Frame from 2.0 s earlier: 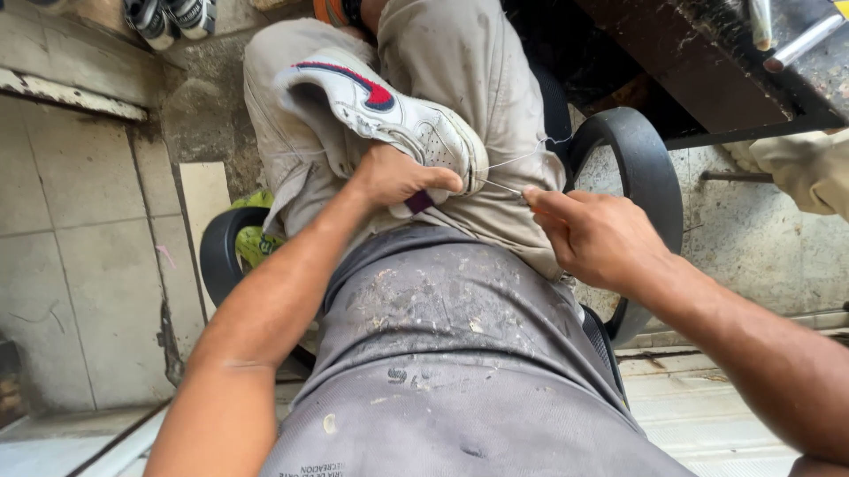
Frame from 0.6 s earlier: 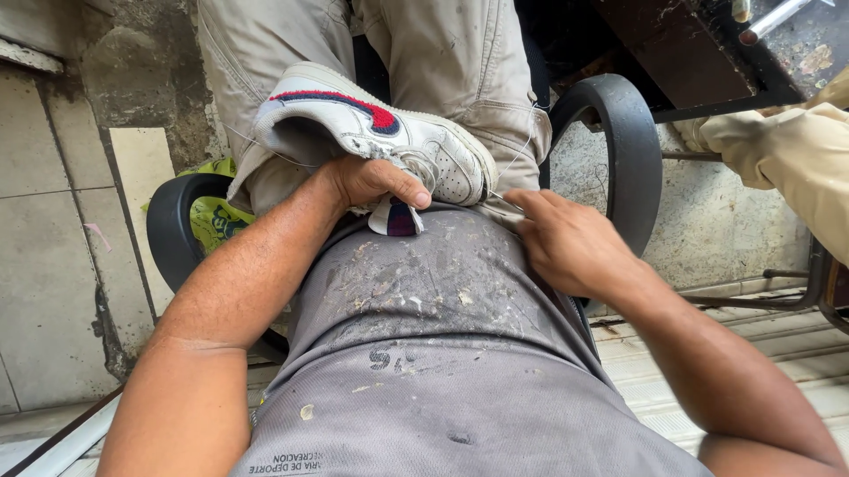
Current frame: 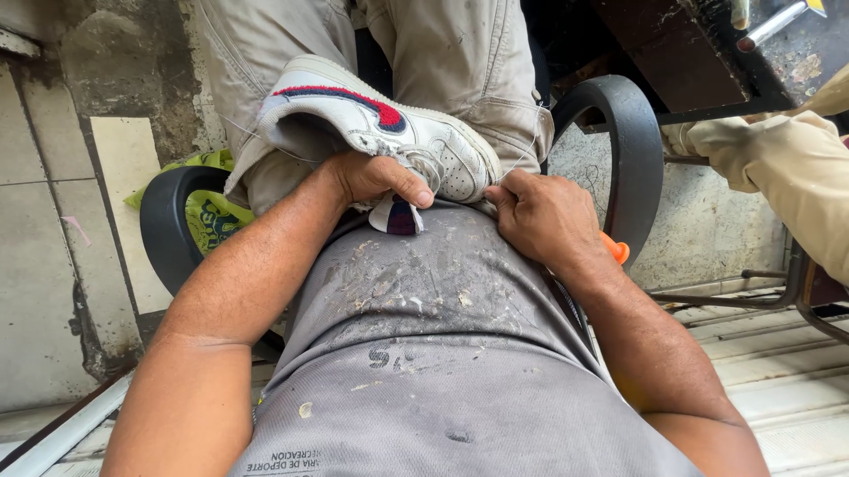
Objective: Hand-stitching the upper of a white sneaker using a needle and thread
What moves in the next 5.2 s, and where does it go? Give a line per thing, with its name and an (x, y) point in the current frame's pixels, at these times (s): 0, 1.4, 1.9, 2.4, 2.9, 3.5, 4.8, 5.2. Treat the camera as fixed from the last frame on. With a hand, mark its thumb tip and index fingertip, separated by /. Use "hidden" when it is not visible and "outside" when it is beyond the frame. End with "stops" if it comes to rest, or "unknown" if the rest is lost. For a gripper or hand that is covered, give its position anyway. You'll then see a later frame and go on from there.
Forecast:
white sneaker with red swoosh: (382, 135) (383, 134) (382, 137) (379, 136) (365, 37) (356, 26) (360, 28) (373, 42)
orange-handled stitching awl: (590, 236) hidden hidden hidden (621, 77) (594, 23) (594, 23) (627, 46)
left hand: (448, 204)/(475, 173) (433, 199)/(475, 179) (436, 200)/(480, 178) (443, 183)/(470, 164) (476, 32)/(476, 50) outside/(412, 7) (362, 60)/(362, 19) outside/(455, 16)
right hand: (492, 192)/(511, 200) (528, 202)/(492, 180) (517, 204)/(487, 180) (505, 191)/(501, 182) (517, 56)/(524, 59) (431, 9)/outside (459, 42)/(457, 30) (505, 40)/(513, 42)

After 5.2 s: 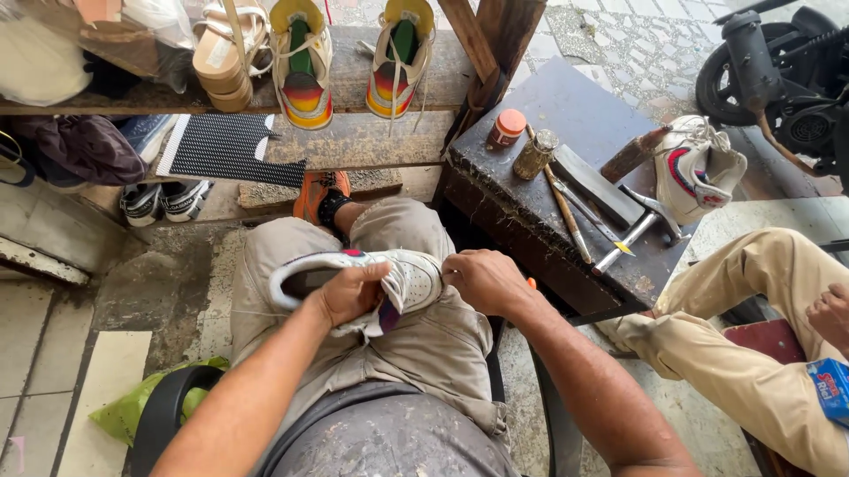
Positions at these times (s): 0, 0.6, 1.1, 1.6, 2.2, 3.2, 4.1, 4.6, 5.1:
orange-handled stitching awl: (517, 281) (514, 294) (509, 285) (517, 309) hidden (461, 376) stops
white thread: hidden hidden hidden (451, 285) (475, 264) (503, 288) (469, 270) (491, 269) hidden
left hand: (393, 258)/(413, 266) (398, 290)/(404, 287) (394, 280)/(375, 268) (402, 286)/(385, 273) (374, 299)/(367, 295) (373, 284)/(361, 280) (317, 311)/(306, 288) (48, 380)/(55, 372) unknown
right hand: (445, 278)/(451, 279) (440, 282)/(447, 286) (440, 279)/(450, 277) (465, 282)/(465, 291) (430, 355)/(427, 327) (550, 304)/(557, 295) (491, 267)/(496, 277) (610, 251)/(617, 241) (425, 280)/(466, 276)

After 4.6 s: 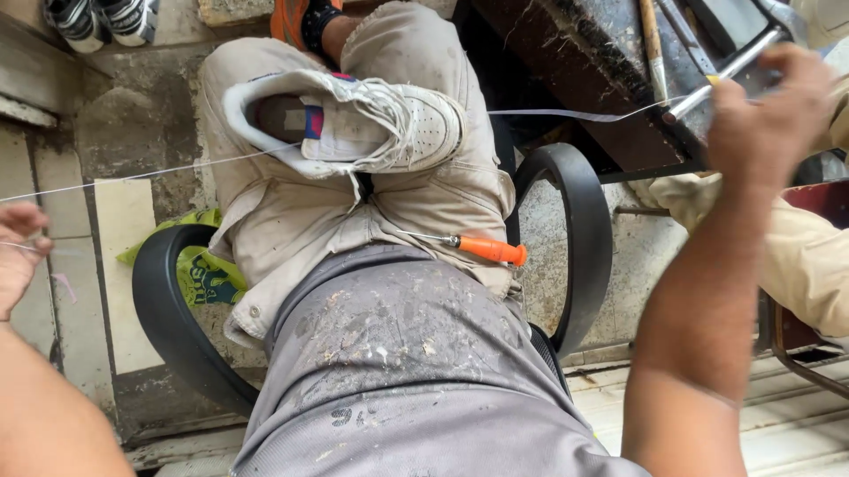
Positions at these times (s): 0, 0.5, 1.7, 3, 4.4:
white sneaker with red swoosh: (345, 125) (348, 123) (347, 122) (347, 147) (367, 108)
orange-handled stitching awl: (478, 246) (478, 246) (478, 246) (478, 246) (468, 232)
right hand: (708, 88)/(726, 71) (440, 127)/(495, 123) (480, 173)/(491, 139) (455, 145)/(456, 139) (473, 252)/(467, 233)

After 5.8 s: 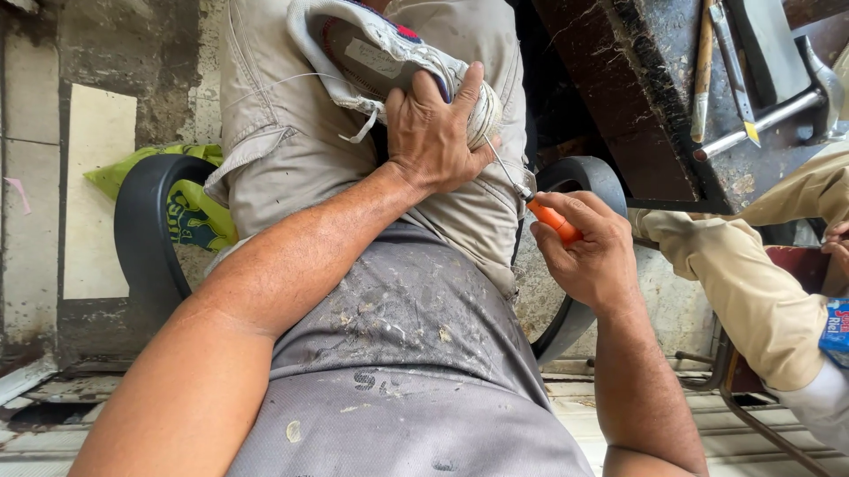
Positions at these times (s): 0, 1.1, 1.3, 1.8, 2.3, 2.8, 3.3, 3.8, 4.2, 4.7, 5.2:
orange-handled stitching awl: (544, 212) (542, 198) (542, 196) (525, 170) (535, 174) (545, 178) (547, 165) (553, 142) (553, 146) (547, 145) (524, 126)
left hand: (499, 143)/(475, 66) (499, 144)/(474, 65) (499, 144)/(475, 64) (499, 149)/(476, 66) (497, 144)/(475, 63) (504, 155)/(477, 62) (486, 150)/(469, 70) (488, 151)/(469, 80) (486, 154)/(466, 82) (483, 156)/(463, 86) (485, 162)/(465, 87)
right hand: (538, 225)/(537, 198) (551, 210)/(550, 185) (553, 207)/(552, 181) (553, 182)/(542, 169) (551, 182)/(541, 162) (553, 186)/(544, 167) (554, 202)/(544, 179) (547, 191)/(543, 193) (545, 192)/(533, 179) (543, 191)/(531, 182) (518, 183)/(506, 165)

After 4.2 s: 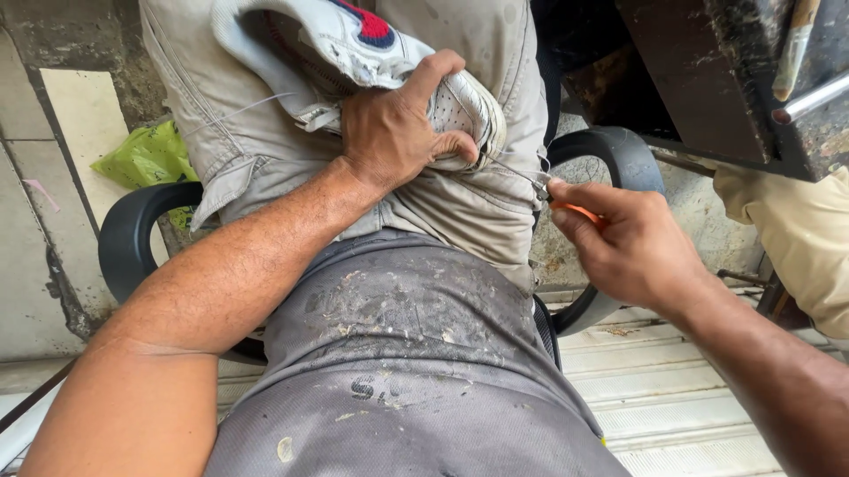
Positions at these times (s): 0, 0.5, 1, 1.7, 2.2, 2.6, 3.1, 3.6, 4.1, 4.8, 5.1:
white sneaker with red swoosh: (365, 73) (361, 72) (369, 69) (348, 121) (361, 110) (361, 131) (358, 121) (362, 109) (360, 116) (356, 134) (356, 104)
orange-handled stitching awl: (562, 201) (557, 194) (526, 179) (624, 145) (636, 138) (645, 146) (659, 157) (574, 148) (568, 149) (601, 136) (616, 130)
left hand: (489, 154)/(456, 67) (486, 154)/(452, 70) (488, 164)/(456, 72) (357, 166)/(357, 135) (428, 154)/(468, 109) (455, 152)/(478, 128) (456, 137)/(475, 113) (444, 121)/(466, 102) (446, 134)/(471, 105) (448, 160)/(470, 128) (451, 121)/(468, 85)
right hand: (560, 211)/(546, 189) (559, 204)/(546, 187) (527, 198)/(513, 171) (519, 104)/(527, 111) (516, 120)/(533, 120) (514, 123)/(551, 124) (515, 129)/(573, 134) (572, 172)/(556, 153) (577, 175)/(551, 145) (548, 168)/(520, 142) (529, 152)/(525, 146)

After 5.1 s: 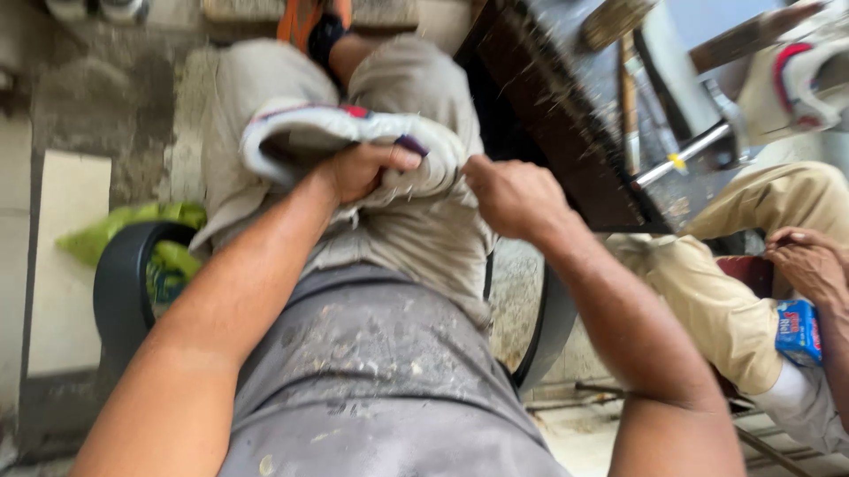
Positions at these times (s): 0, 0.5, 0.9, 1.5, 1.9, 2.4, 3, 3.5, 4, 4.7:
white sneaker with red swoosh: (356, 146) (349, 131) (340, 119) (361, 126) (362, 131) (352, 133) (352, 134) (344, 134) (347, 135) (292, 119)
orange-handled stitching awl: (533, 173) (549, 164) (531, 146) (531, 146) (531, 146) (544, 160) (545, 178) (538, 181) (548, 165) hidden
white thread: hidden hidden hidden (320, 133) (344, 132) (220, 172) (220, 172) (284, 157) (344, 142) (252, 130)
left hand: (423, 158)/(433, 142) (413, 122)/(416, 119) (404, 70)/(411, 118) (245, 134)/(254, 113) (286, 86)/(263, 48) (400, 104)/(421, 125) (420, 139)/(424, 139) (409, 149)/(392, 150) (362, 173)/(351, 139) (147, 111)/(138, 57)
right hand: (477, 179)/(474, 182) (477, 140)/(479, 154) (396, 119)/(414, 81) (433, 129)/(432, 114) (422, 134)/(426, 130) (463, 140)/(465, 141) (459, 139)/(467, 143) (453, 138)/(464, 146) (455, 146)/(456, 146) (447, 144)/(450, 149)

